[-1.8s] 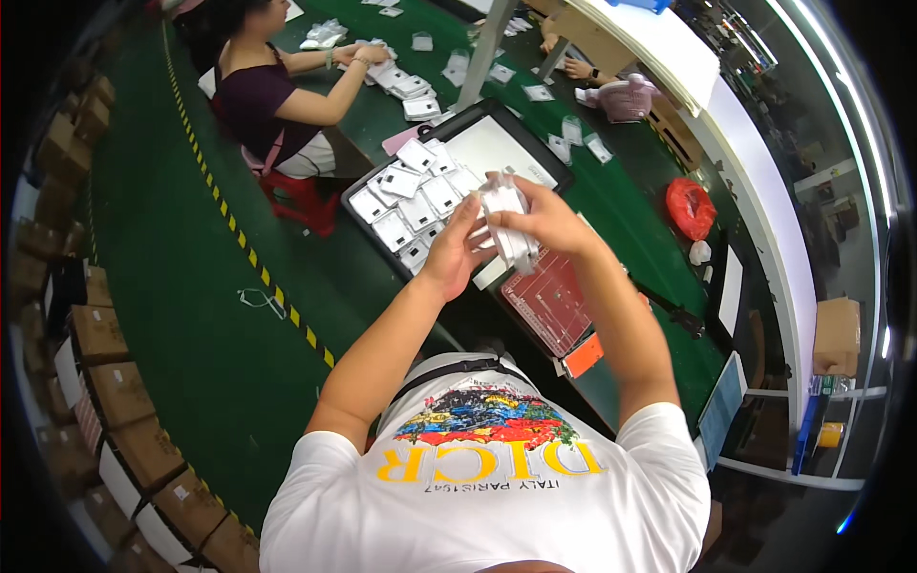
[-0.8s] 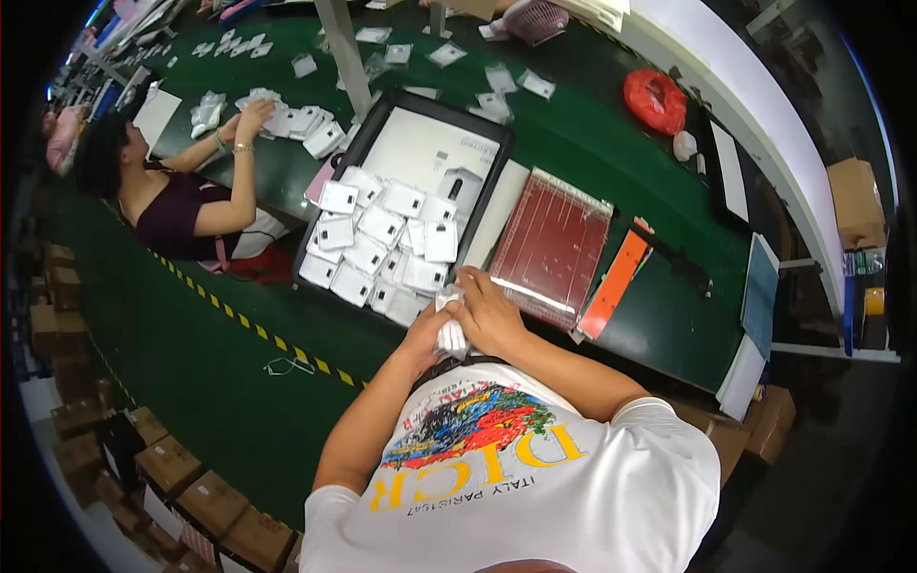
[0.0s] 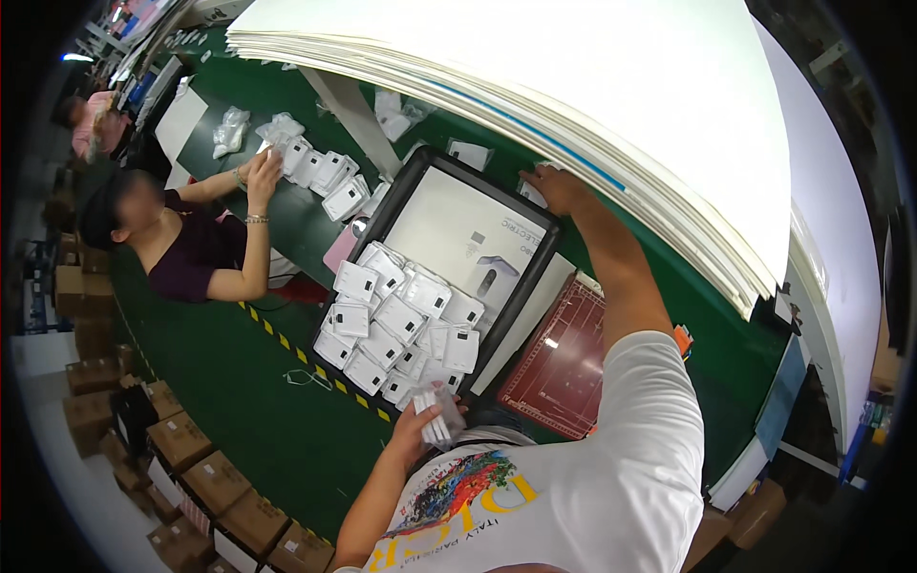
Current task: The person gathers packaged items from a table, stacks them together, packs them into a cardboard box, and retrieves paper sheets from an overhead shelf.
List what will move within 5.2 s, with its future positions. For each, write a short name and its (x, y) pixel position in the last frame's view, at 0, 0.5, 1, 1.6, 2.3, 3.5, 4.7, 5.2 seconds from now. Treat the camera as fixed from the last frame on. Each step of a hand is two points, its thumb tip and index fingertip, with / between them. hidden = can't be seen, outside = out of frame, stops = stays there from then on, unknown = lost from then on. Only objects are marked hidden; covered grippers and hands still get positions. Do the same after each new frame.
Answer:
stack of bagged white items: (437, 415) (439, 410) (445, 391) (399, 403) (406, 404) (408, 396) (441, 401) (440, 407)
bagged white item: (534, 191) (559, 183) (578, 182) hidden hidden hidden hidden hidden
bagged white item: (606, 175) (606, 175) (606, 175) (606, 175) (606, 175) (606, 175) (637, 162) (598, 162)
left hand: (440, 409)/(441, 387) (439, 399)/(441, 377) (431, 379)/(447, 365) (372, 362)/(408, 352) (377, 399)/(414, 371) (377, 384)/(409, 362) (409, 397)/(448, 374) (409, 405)/(446, 378)
right hand: (546, 208)/(523, 174) (576, 181)/(588, 153) (563, 183)/(578, 166) (430, 391)/(382, 383) (427, 428)/(391, 397) (413, 438)/(417, 386) (627, 169)/(646, 153) (587, 169)/(618, 157)

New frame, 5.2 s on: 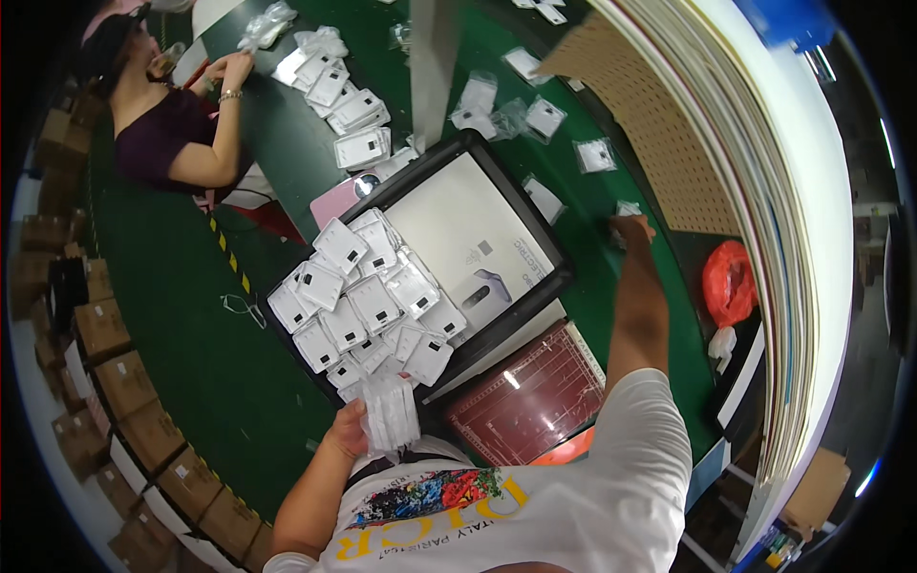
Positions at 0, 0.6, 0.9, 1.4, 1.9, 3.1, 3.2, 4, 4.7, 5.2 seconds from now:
bagged white item: (626, 219) (616, 162) (601, 156) (600, 170) (553, 131) (600, 225) (605, 219) (585, 207) (558, 206) (561, 203)
left hand: (359, 404)/(400, 380) (360, 404)/(401, 377) (363, 400)/(404, 375) (377, 399)/(415, 374) (377, 402)/(415, 376) (364, 406)/(403, 374) stops
right hand: (609, 218)/(641, 219) (607, 146)/(608, 149) (602, 169)/(612, 136) (609, 177)/(596, 151) (573, 132)/(558, 118) (598, 214)/(592, 211) (597, 205)/(592, 203) (575, 208)/(595, 179) (551, 219)/(564, 185) (553, 213)/(586, 165)

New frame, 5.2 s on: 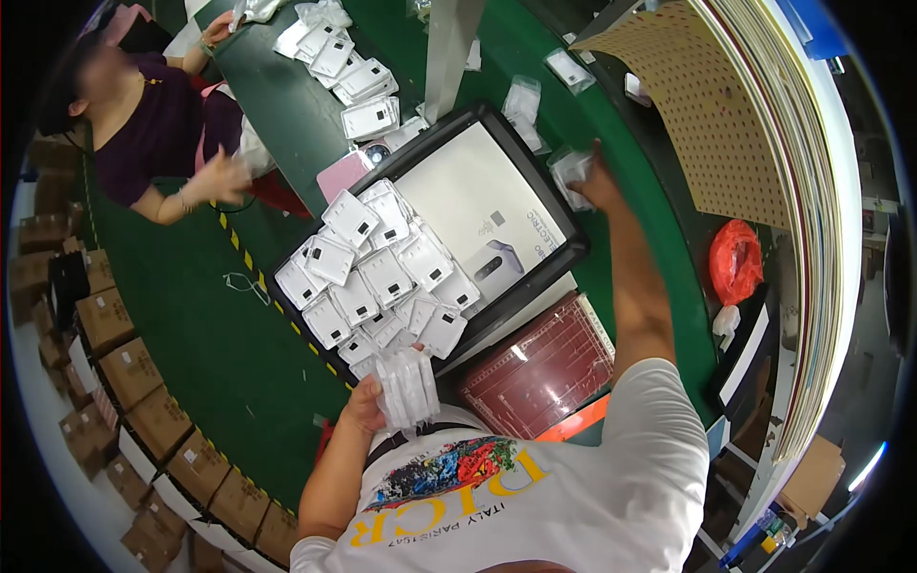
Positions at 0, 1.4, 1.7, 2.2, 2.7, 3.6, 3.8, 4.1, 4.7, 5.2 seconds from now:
bagged white item: (573, 175) (615, 203) (629, 217) (645, 254) (652, 259) (627, 252) (620, 233) (584, 204) (603, 200) (613, 201)
right hand: (566, 185)/(599, 138) (602, 207)/(630, 181) (619, 214)/(651, 199) (627, 248)/(654, 227) (632, 258)/(667, 237) (613, 267)/(640, 235) (610, 247)/(636, 215) (580, 228)/(599, 182) (586, 218)/(624, 185) (601, 217)/(638, 190)

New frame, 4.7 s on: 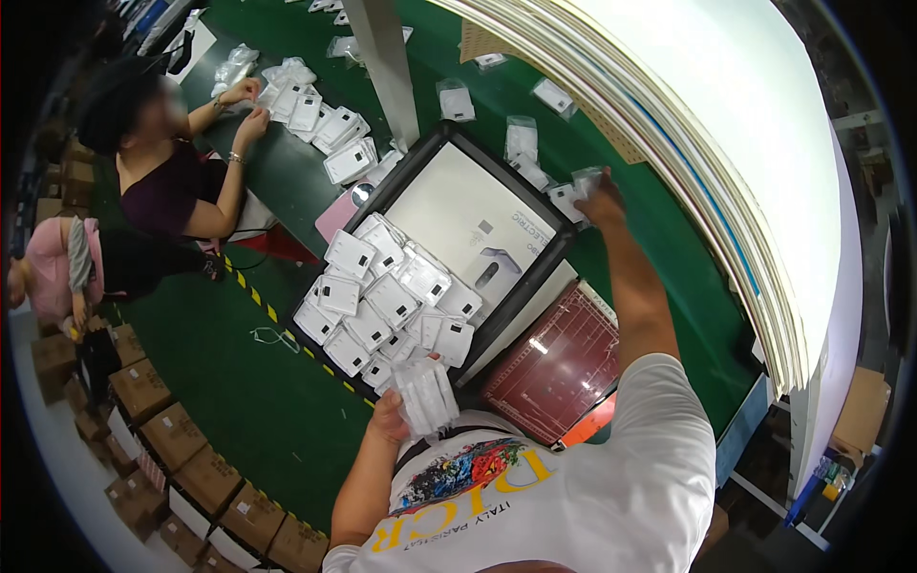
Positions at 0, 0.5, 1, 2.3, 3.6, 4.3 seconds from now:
stack of bagged white items: (426, 395) (425, 396) (426, 396) (434, 403) (595, 515) (640, 518)
bagged white item: (587, 186) (598, 184) (593, 184) (619, 223) hidden hidden
left hand: (398, 398)/(430, 356) (397, 397)/(428, 358) (399, 398)/(434, 356) (402, 402)/(440, 362) (591, 502)/(612, 487) (641, 512)/(648, 489)
right hand: (575, 207)/(604, 167) (589, 203)/(620, 167) (592, 174)/(586, 174) (607, 236)/(632, 206) (615, 528)/(630, 501) (655, 537)/(654, 522)

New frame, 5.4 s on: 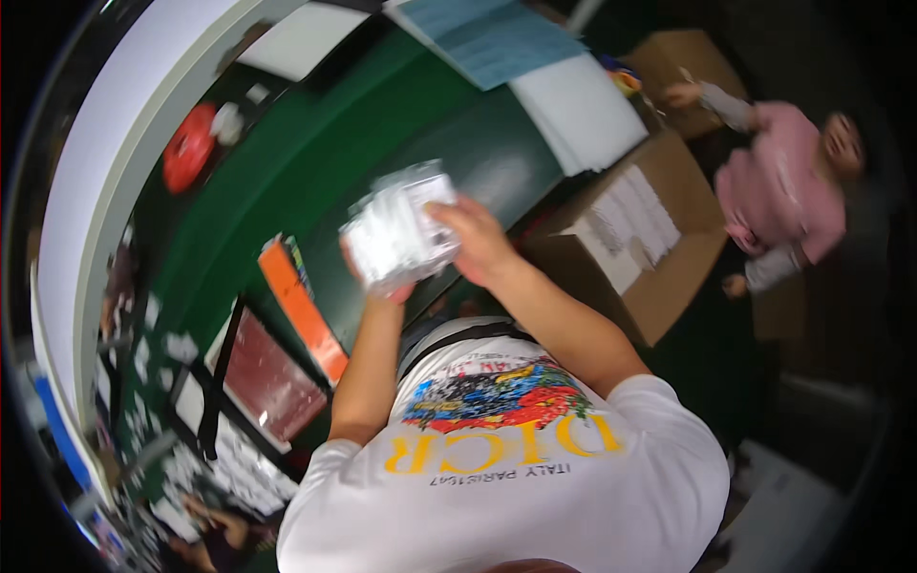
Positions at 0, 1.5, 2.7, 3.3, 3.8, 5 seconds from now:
stack of bagged white items: (401, 229) (413, 211) (457, 213) (442, 184) (456, 193) (457, 195)
left hand: (338, 242)/(370, 207) (373, 194)/(400, 179) (444, 215)/(435, 195) (434, 223)/(406, 183) (466, 226)/(442, 176) (455, 223)/(442, 167)
right hand: (428, 210)/(416, 195) (462, 189)/(419, 193) (464, 217)/(459, 190) (435, 208)/(450, 155) (467, 208)/(463, 158) (473, 219)/(452, 171)

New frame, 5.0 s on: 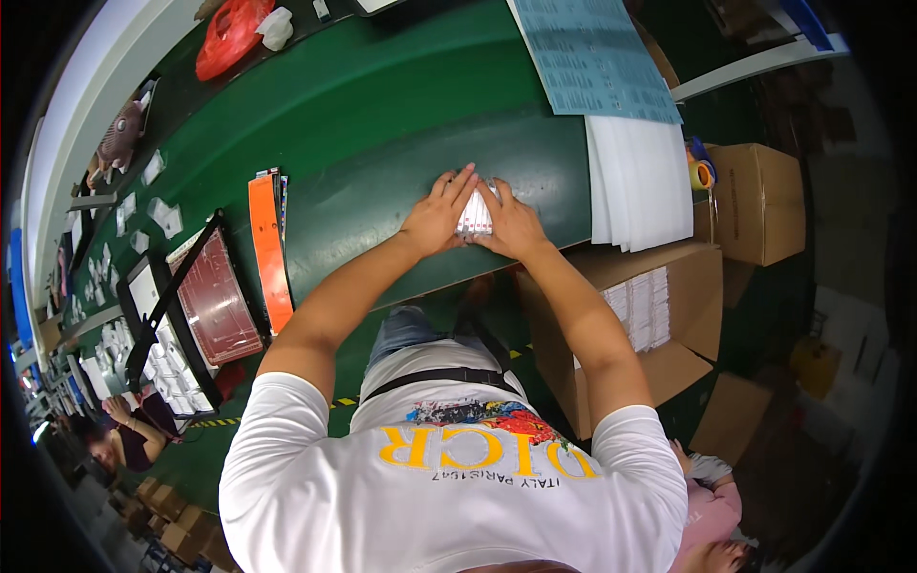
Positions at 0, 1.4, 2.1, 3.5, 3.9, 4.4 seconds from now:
stack of bagged white items: (476, 211) (466, 207) (612, 356) (613, 343) (592, 340) (598, 335)
left hand: (459, 236)/(473, 176) (447, 222)/(481, 180) (601, 355)/(634, 351) (600, 347)/(616, 340) (563, 341)/(576, 336) (569, 338)/(580, 327)
right hand: (479, 241)/(483, 183) (462, 227)/(476, 183) (622, 356)/(625, 354) (607, 353)/(624, 358) (567, 348)/(566, 347) (574, 346)/(575, 350)

